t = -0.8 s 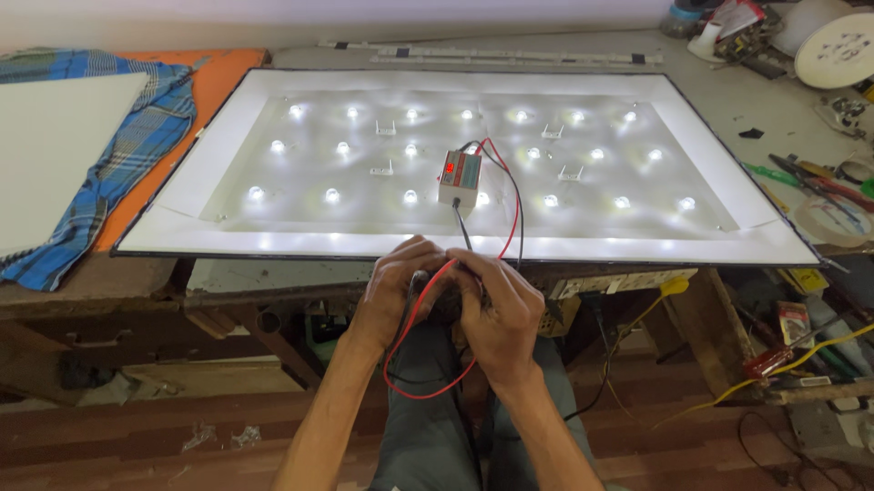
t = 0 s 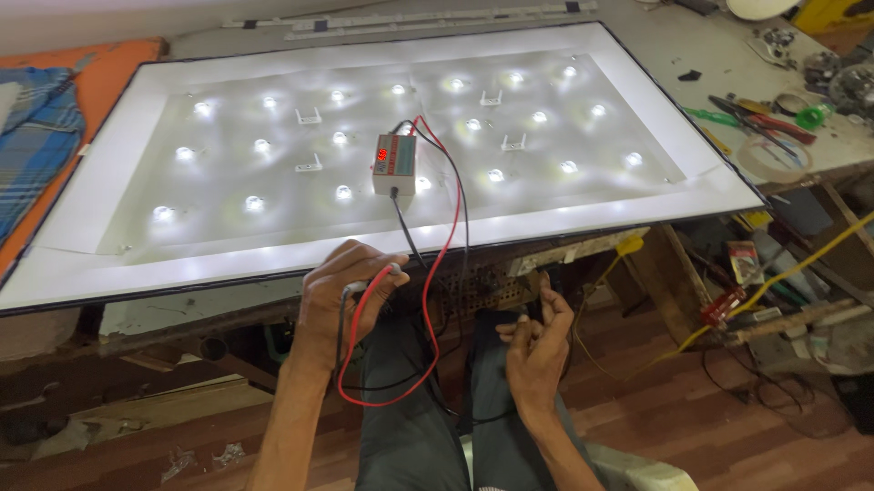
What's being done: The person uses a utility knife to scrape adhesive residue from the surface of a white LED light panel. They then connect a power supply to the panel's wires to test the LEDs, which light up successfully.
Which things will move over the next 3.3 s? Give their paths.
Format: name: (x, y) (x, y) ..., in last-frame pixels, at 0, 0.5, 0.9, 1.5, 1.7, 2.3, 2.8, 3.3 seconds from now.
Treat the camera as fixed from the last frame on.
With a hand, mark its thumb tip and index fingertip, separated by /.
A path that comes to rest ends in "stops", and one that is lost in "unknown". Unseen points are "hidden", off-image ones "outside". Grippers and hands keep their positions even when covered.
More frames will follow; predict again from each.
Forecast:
red and grey test probe: (386, 273) (392, 284) (392, 283) (434, 320) (452, 331) (451, 336) (432, 342) (438, 353)
black and grey test probe: (358, 286) (357, 298) (358, 289) (345, 390) (344, 387) (376, 345) (377, 348) (363, 355)
left hand: (401, 276)/(403, 256) (402, 289)/(403, 266) (394, 290)/(397, 238) (396, 350)/(373, 298) (374, 336)/(358, 306) (388, 298)/(370, 284) (378, 299)/(369, 283) (376, 298)/(369, 285)
right hand: (524, 320)/(542, 294) (505, 313)/(524, 286) (428, 312)/(430, 268) (440, 326)/(451, 319) (467, 347)/(480, 331) (469, 359)/(487, 345) (449, 368)/(460, 351) (450, 371)/(464, 357)

